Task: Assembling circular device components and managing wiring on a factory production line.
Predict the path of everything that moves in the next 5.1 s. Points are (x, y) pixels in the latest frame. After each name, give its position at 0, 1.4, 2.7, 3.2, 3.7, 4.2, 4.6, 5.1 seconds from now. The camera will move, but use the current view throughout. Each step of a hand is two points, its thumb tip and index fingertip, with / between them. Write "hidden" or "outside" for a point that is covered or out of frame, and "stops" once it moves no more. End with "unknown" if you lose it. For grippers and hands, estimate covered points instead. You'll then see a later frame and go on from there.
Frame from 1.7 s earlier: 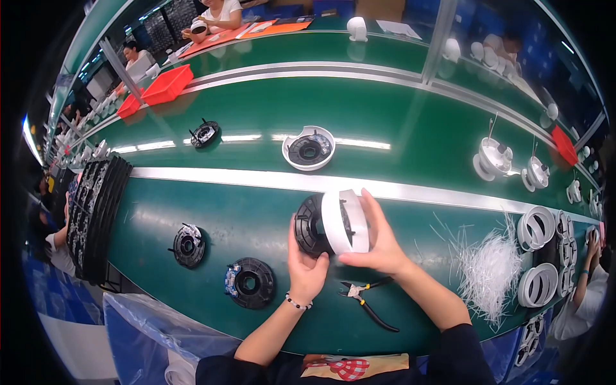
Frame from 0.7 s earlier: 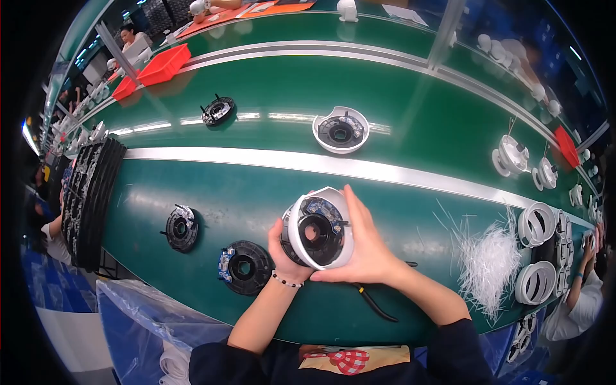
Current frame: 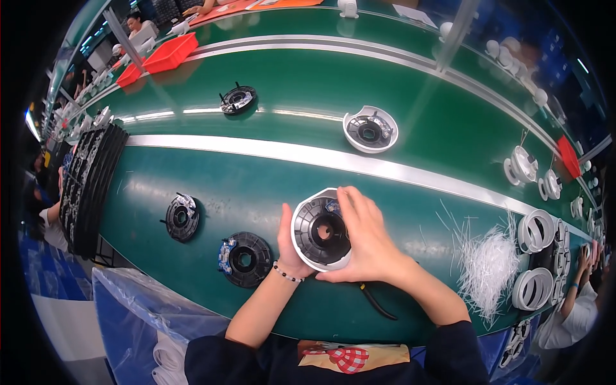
black round plate with circuit board: (323, 231) (348, 239) (433, 138) stops
white plastic ring housing: (324, 230) (347, 238) (433, 136) stops
black round plate with circuit board: (238, 100) (238, 100) (238, 100) (320, 106) (331, 141) (334, 232) (329, 249) (330, 244)
white plastic ring housing: (533, 289) (533, 289) (537, 290) (400, 234) (366, 235) (388, 214) (332, 227) (331, 233)
left hand: (279, 203)/(328, 197) (276, 194)/(320, 189) (290, 91)/(288, 80) (304, 105)/(285, 93) (286, 136)/(284, 115) (310, 213)/(298, 187) (272, 224)/(324, 206) (281, 217)/(326, 205)
right hand: (326, 271)/(344, 189) (313, 272)/(366, 186) (562, 287)/(562, 285) (402, 229)/(400, 222) (355, 268)/(360, 204) (369, 255)/(410, 176) (312, 269)/(363, 182) (311, 276)/(366, 189)

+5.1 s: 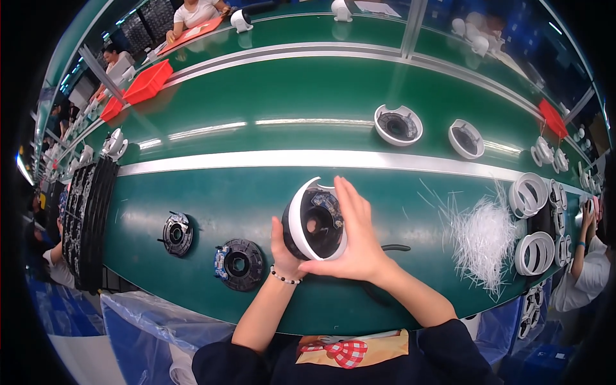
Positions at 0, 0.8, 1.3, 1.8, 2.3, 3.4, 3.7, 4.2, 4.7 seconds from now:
black round plate with circuit board: (313, 224) (322, 227) (324, 237) (327, 228) (317, 137) (366, 121) stops
white plastic ring housing: (318, 220) (322, 226) (322, 238) (328, 229) (315, 137) (366, 120) stops
black round plate with circuit board: (239, 265) (239, 265) (239, 265) (239, 265) (239, 265) (245, 260) (258, 247) (322, 153) (323, 157)
white plastic ring housing: (534, 253) (534, 253) (534, 253) (534, 253) (534, 253) (529, 199) (399, 198) (366, 211) (381, 181)
left hand: (274, 216)/(313, 200) (283, 206)/(327, 197) (281, 208)/(331, 204) (293, 215)/(327, 203) (283, 120)/(295, 119) (243, 251)/(252, 223) (251, 239)/(251, 222) (313, 157)/(307, 135) (318, 172)/(309, 154)
right hand: (307, 265)/(344, 178) (316, 265)/(345, 184) (327, 275)/(327, 197) (322, 274)/(346, 195) (470, 258)/(495, 232) (549, 205)/(550, 194) (410, 212)/(400, 206) (364, 243)/(359, 201) (385, 186)/(382, 157)

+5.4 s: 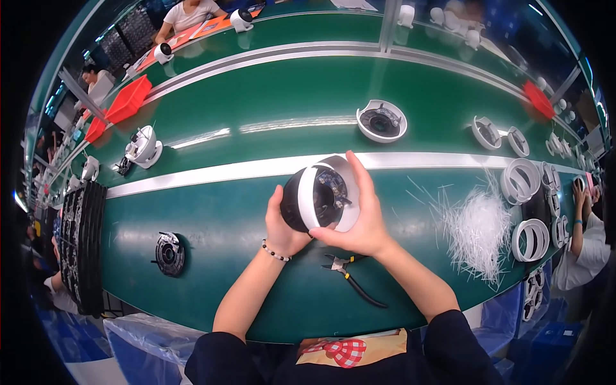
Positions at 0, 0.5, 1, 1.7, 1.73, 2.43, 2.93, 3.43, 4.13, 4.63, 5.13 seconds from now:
black round plate with circuit board: (313, 199) (318, 202) (320, 203) (325, 204) (324, 205) (318, 211) (315, 207) (327, 206) (344, 191) (353, 211) (324, 122)
white plastic ring housing: (329, 196) (327, 202) (339, 198) (325, 204) (323, 205) (317, 211) (315, 207) (324, 206) (345, 196) (352, 216) (324, 120)
left hand: (275, 182)/(319, 174) (284, 188)/(323, 179) (284, 191)/(325, 177) (280, 188)/(331, 181) (279, 188)/(331, 181) (275, 180)/(328, 177) (284, 197)/(319, 179) (286, 195)/(327, 179) (316, 192)/(313, 200) (339, 216)/(328, 213) (301, 112)/(312, 128)
right hand: (314, 234)/(356, 155) (315, 237)/(362, 158) (328, 236)/(374, 150) (316, 238)/(349, 158) (315, 239)/(348, 159) (314, 244)/(339, 166) (302, 242)/(338, 166) (311, 239)/(347, 168) (391, 172)/(367, 185) (385, 169)/(376, 185) (512, 214)/(516, 213)

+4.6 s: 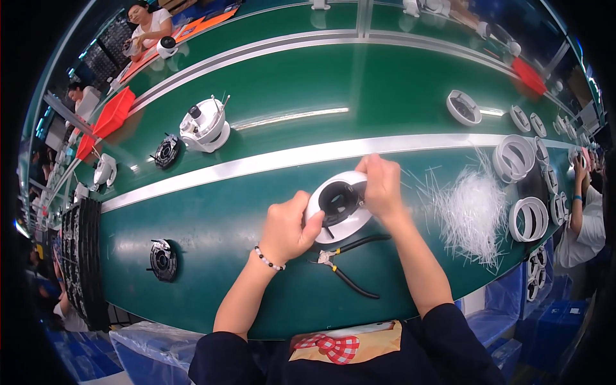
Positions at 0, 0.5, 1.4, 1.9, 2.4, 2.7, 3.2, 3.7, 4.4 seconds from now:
black round plate with circuit board: (338, 202) (320, 111) (361, 97) stops
white plastic ring housing: (338, 207) (321, 110) (361, 95) stops
black round plate with circuit board: (167, 151) (167, 151) (167, 151) (167, 151) (167, 151) (167, 151) (167, 151) (167, 151) (179, 151)
white plastic ring housing: (528, 219) (528, 219) (528, 219) (528, 219) (528, 219) (528, 219) (528, 219) (528, 219) (524, 235)
black and yellow cutting pliers: (336, 260) (336, 260) (337, 267) (346, 216) (297, 112) (302, 107) (321, 263) (294, 271) (275, 272)
left hand: (320, 208)/(309, 206) (279, 106)/(293, 121) (238, 93)/(253, 79) (260, 94)/(260, 95) (263, 102)/(263, 101) (269, 98)/(268, 99) (331, 135)/(345, 124) (217, 121)/(198, 108) (180, 144)/(175, 134)
right hand: (364, 155)/(359, 173) (509, 193)/(512, 192) (358, 304)/(350, 252) (356, 235)/(352, 199) (303, 134)/(313, 108) (310, 125)/(315, 105) (331, 276)/(311, 244) (306, 297)/(299, 268) (549, 231)/(551, 230)

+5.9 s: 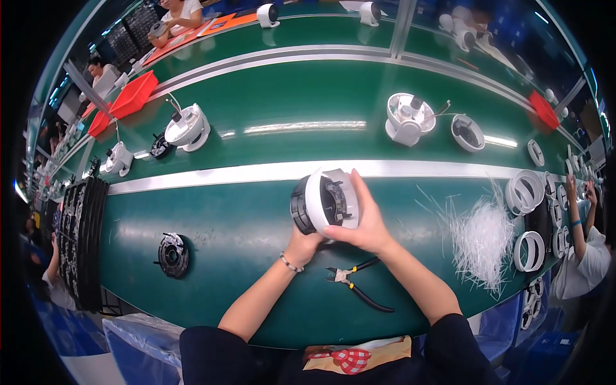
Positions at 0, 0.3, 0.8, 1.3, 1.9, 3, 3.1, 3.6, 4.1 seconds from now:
black round plate with circuit board: (316, 204) (301, 221) (275, 224) (249, 223) (219, 222) (230, 131) (220, 136) stops
white plastic ring housing: (332, 203) (312, 216) (290, 219) (263, 220) (230, 221) (234, 130) (224, 135) stops
black round plate with circuit board: (160, 146) (160, 146) (160, 146) (160, 146) (160, 146) (160, 146) (160, 146) (160, 146) (176, 142)
white plastic ring housing: (528, 251) (528, 251) (528, 251) (528, 251) (528, 251) (528, 251) (495, 271) hidden hidden
left hand: (326, 228)/(319, 196) (272, 192)/(312, 189) (263, 197)/(298, 194) (240, 194)/(286, 192) (221, 197)/(262, 193) (230, 122)/(237, 119) (229, 127)/(225, 120) (154, 138)/(154, 136) (179, 135)/(171, 130)
right hand: (328, 228)/(356, 171) (314, 248)/(337, 171) (290, 255)/(316, 181) (271, 252)/(301, 183) (253, 255)/(267, 185) (469, 248)/(478, 248) (487, 254)/(498, 259) (502, 254)/(510, 255) (477, 250)/(497, 246)

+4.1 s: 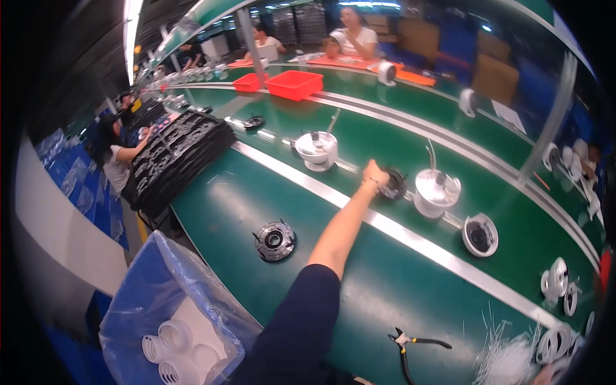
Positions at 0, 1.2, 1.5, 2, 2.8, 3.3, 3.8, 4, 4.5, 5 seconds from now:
black round plate with circuit board: (390, 183) (427, 240) (450, 269) (454, 272) (467, 276) (466, 281) (467, 253) (459, 224) (509, 242) (509, 242)
white plastic ring housing: hidden (463, 275) (476, 274) (486, 278) (478, 275) (474, 278) (470, 251) (461, 224) (509, 242) (509, 242)
black and yellow cutting pliers: (409, 346) (409, 346) (409, 346) (409, 346) (409, 346) (409, 346) (409, 346) (409, 346) (461, 353) (515, 328)
white camera body with wires: (436, 193) (436, 193) (436, 193) (436, 193) (436, 193) (436, 193) (436, 193) (436, 193) (514, 233) (477, 295)
left hand: (384, 174)/(373, 161) (408, 252)/(400, 218) (416, 277)/(440, 254) (417, 247)/(441, 253) (411, 238)/(444, 257) (416, 237)/(446, 262) (426, 232)/(434, 225) (424, 201)/(426, 193) (495, 245)/(504, 233) (442, 294)/(448, 290)
right hand: (541, 367)/(549, 368) (456, 282)/(460, 257) (433, 288)/(473, 253) (424, 297)/(480, 257) (412, 298)/(471, 254) (416, 305)/(463, 253) (404, 331)/(449, 291) (390, 374)/(418, 337) (460, 368)/(478, 349) (515, 346)/(534, 320)

